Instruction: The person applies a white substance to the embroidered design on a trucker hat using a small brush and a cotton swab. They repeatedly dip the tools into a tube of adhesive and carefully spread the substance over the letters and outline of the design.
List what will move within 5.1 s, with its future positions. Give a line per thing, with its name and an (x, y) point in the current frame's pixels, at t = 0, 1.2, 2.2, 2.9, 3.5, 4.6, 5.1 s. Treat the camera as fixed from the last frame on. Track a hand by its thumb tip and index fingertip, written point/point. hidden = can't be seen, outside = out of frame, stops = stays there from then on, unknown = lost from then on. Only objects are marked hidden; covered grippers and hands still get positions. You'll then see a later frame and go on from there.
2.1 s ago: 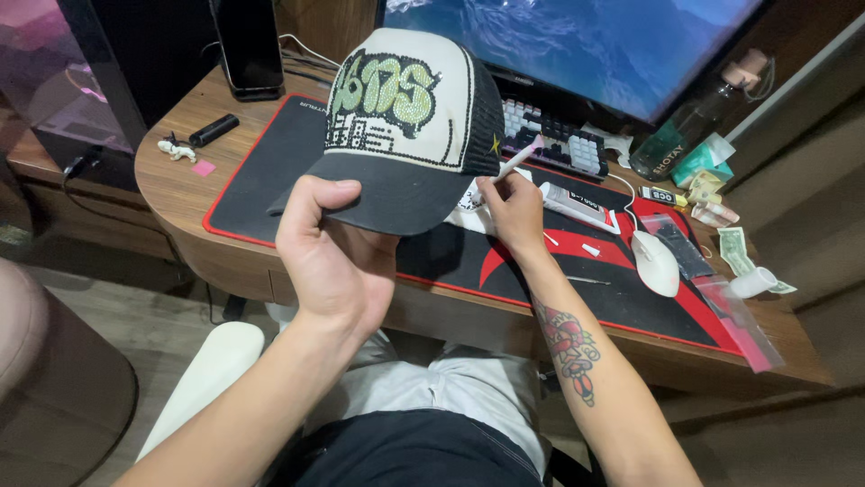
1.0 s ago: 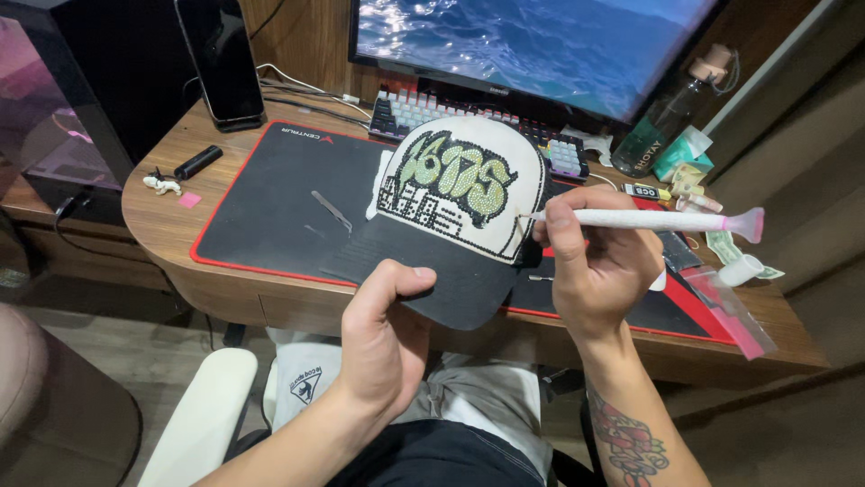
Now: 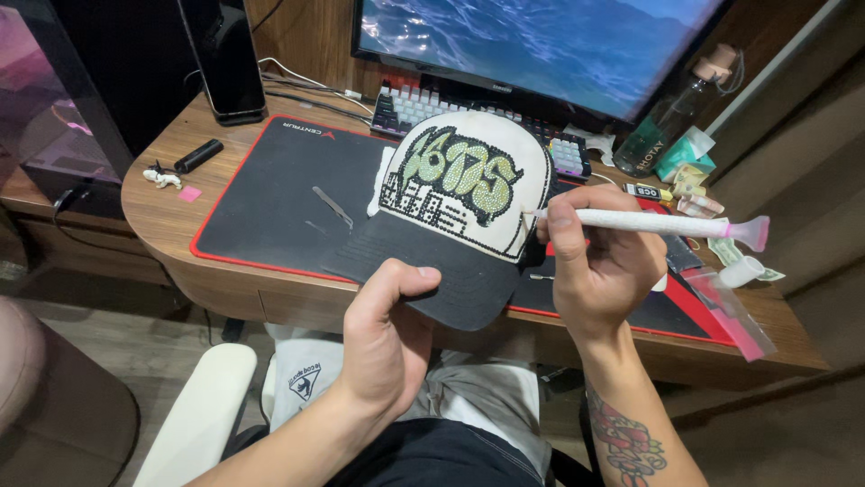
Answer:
black and white trucker hat: (447, 214) (447, 213) (432, 180) (366, 132) (367, 134) (422, 171) (445, 194)
white applicator pen with pink end: (646, 222) (644, 223) (678, 180) (508, 166) (481, 166) (657, 182) (650, 209)
left hand: (426, 274)/(430, 270) (427, 277)/(425, 277) (374, 238)/(384, 219) (315, 204)/(334, 169) (320, 207)/(335, 171) (385, 248)/(403, 222) (412, 276)/(427, 263)
right hand: (562, 203)/(559, 214) (560, 205)/(557, 215) (626, 171)/(608, 187) (466, 167)/(468, 174) (442, 175)/(445, 179) (573, 168)/(566, 168) (560, 184)/(559, 188)

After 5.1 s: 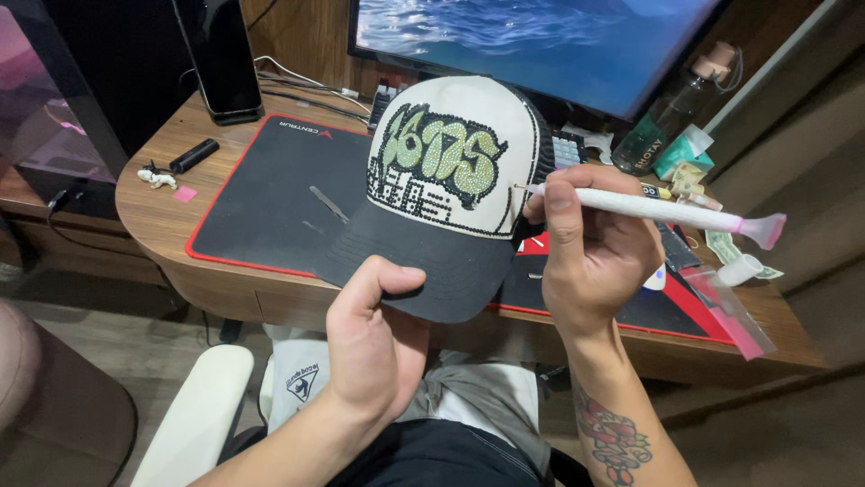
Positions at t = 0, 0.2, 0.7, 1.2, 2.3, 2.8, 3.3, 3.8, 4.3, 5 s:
white applicator pen with pink end: (651, 208) (653, 208) (645, 209) (643, 210) (673, 200) (674, 195) (681, 197) (659, 206) (638, 207) (632, 206)
left hand: (410, 276)/(426, 263) (411, 275)/(423, 260) (414, 277)/(429, 254) (416, 279)/(426, 263) (403, 266)/(413, 258) (389, 256)/(401, 231) (384, 251)/(399, 215) (391, 258)/(408, 219) (398, 265)/(413, 237) (398, 266)/(415, 238)
right hand: (560, 183)/(559, 187) (560, 183)/(557, 190) (554, 184)/(551, 190) (553, 185)/(553, 189) (590, 174)/(586, 180) (591, 172)/(587, 176) (599, 173)/(595, 176) (568, 184)/(572, 183) (553, 186)/(553, 183) (550, 187)/(551, 181)

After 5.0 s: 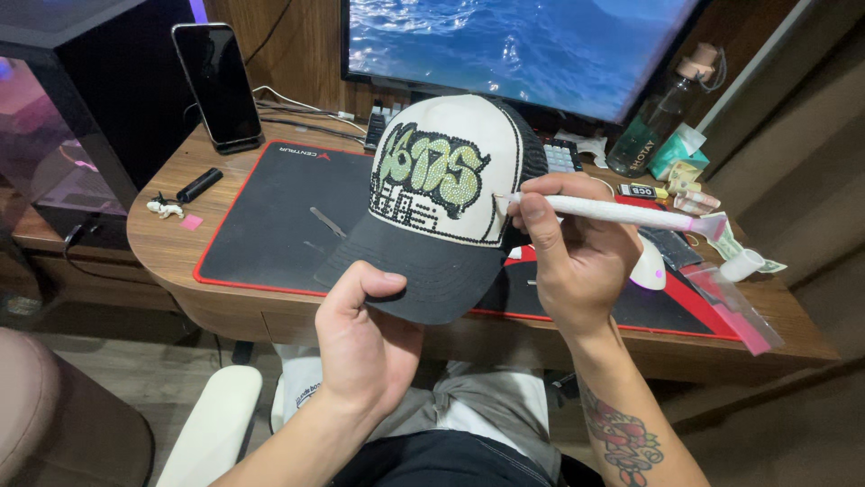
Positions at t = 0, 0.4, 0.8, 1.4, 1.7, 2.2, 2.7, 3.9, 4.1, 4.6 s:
black and white trucker hat: (439, 203) (437, 204) (431, 200) (431, 198) (429, 198) (428, 198) (335, 106) (305, 131) (310, 133) (290, 126)
white applicator pen with pink end: (611, 211) (609, 210) (647, 176) (651, 177) (647, 177) (648, 176) (639, 176) (491, 260) stops
tube of adhesive: (561, 216) (561, 216) (561, 216) (561, 216) (561, 216) (561, 216) (561, 216) (550, 211) (549, 212) (543, 207)
left hand: (393, 281)/(408, 253) (393, 282)/(404, 253) (380, 271)/(393, 235) (377, 268)/(386, 230) (373, 265)/(388, 228) (373, 263)/(388, 230) (262, 171)/(278, 145) (211, 193)/(242, 140) (220, 192)/(251, 148) (237, 172)/(246, 153)
right hand: (532, 197)/(533, 191) (528, 196)/(526, 192) (579, 170)/(572, 174) (580, 173)/(573, 179) (576, 174)/(566, 182) (579, 175)/(568, 181) (568, 163)/(571, 153) (553, 215)/(548, 196) (556, 217)/(553, 195) (530, 221)/(529, 188)

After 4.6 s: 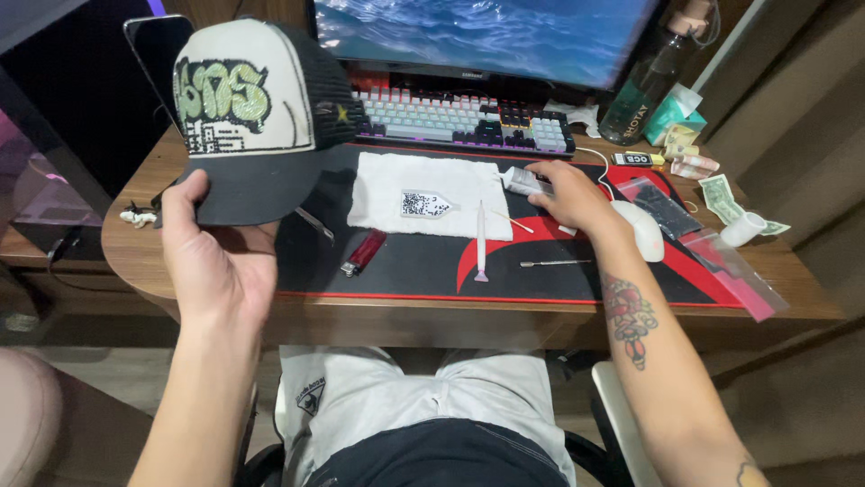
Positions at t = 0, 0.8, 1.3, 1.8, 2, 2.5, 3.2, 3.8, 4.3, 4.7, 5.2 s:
black and white trucker hat: (257, 119) (253, 181) stops
tube of adhesive: (534, 184) (624, 151) (623, 174) (628, 170) (625, 173) (515, 129) (423, 180) (407, 186) (436, 173) (535, 95) (644, 143)
left hand: (200, 174)/(209, 152) (194, 212)/(200, 281) (194, 205)/(169, 237) (341, 235)/(321, 248) (369, 251)/(350, 253) (371, 166)/(368, 159) (357, 215)/(350, 215) (355, 216)/(361, 203) (352, 216)/(358, 206) (322, 227)/(325, 201) (153, 268)/(142, 266)
right hand: (522, 199)/(519, 164) (618, 130)/(582, 131) (562, 160)/(569, 170) (553, 163)/(556, 177) (559, 158)/(561, 176) (474, 153)/(486, 129) (408, 210)/(396, 185) (401, 215)/(390, 191) (442, 197)/(428, 170) (503, 97)/(497, 77) (649, 119)/(603, 138)

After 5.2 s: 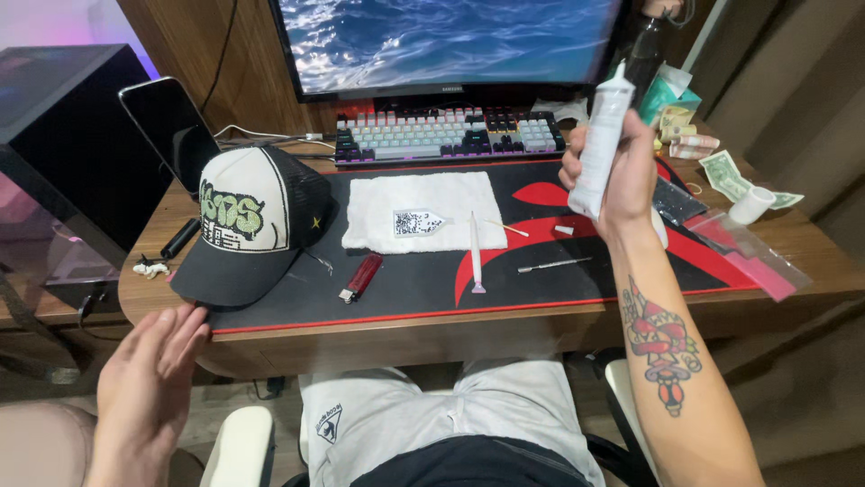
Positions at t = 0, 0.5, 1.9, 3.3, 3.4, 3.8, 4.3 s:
black and white trucker hat: (251, 222) (256, 214) (253, 182) (261, 198) stops
tube of adhesive: (601, 146) (526, 183) (475, 190) (490, 209) stops
cotton swab: (514, 230) (514, 230) (514, 230) (504, 224) (504, 223) (502, 192) (498, 192)
left hand: (168, 317)/(159, 316) (192, 242)/(204, 237) (128, 251)/(154, 192) (145, 250)/(185, 201) (147, 252)/(183, 208) stops
right hand: (625, 113)/(583, 137) (554, 154)/(567, 139) (522, 189)/(506, 156) (506, 229)/(507, 222) (507, 227)/(511, 228) (502, 188)/(511, 193) (497, 192)/(504, 197)

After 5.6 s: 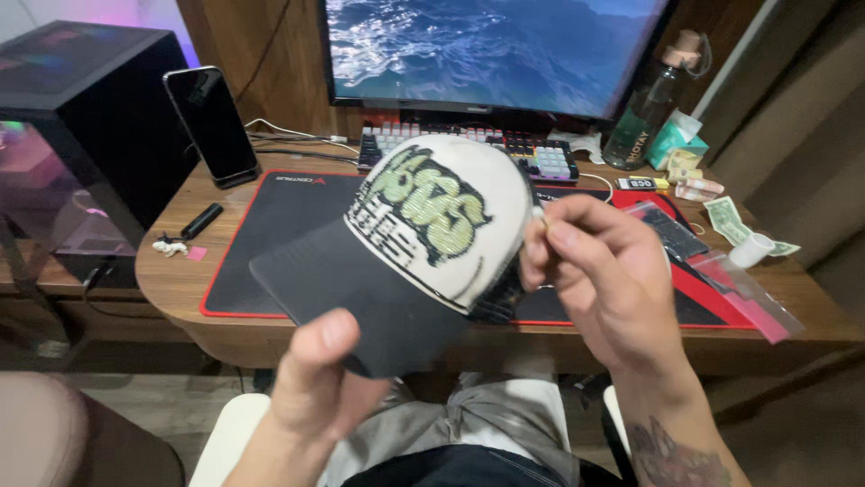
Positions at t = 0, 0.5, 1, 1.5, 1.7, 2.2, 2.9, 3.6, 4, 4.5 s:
black and white trucker hat: (412, 243) (426, 282) (418, 275) (416, 279) (413, 281) (433, 287) (429, 294) (426, 293) stops
cotton swab: (543, 219) (580, 267) (558, 270) (544, 311) (543, 310) (568, 291) (524, 299) (521, 296) (518, 301) (514, 316)
left hand: (343, 323)/(368, 239) (373, 394)/(407, 282) (399, 416)/(415, 293) (362, 421)/(397, 293) (368, 427)/(412, 300) (243, 328)/(395, 238) (241, 309)/(397, 227) (246, 310)/(399, 231) stops
right hand: (552, 232)/(540, 228) (591, 267)/(594, 270) (571, 267)/(575, 267) (570, 312)/(575, 305) (571, 310)/(575, 306) (594, 288)/(606, 287) (551, 300)/(557, 296) (546, 297)/(554, 294) (544, 300)/(548, 296) (539, 314)/(543, 307)

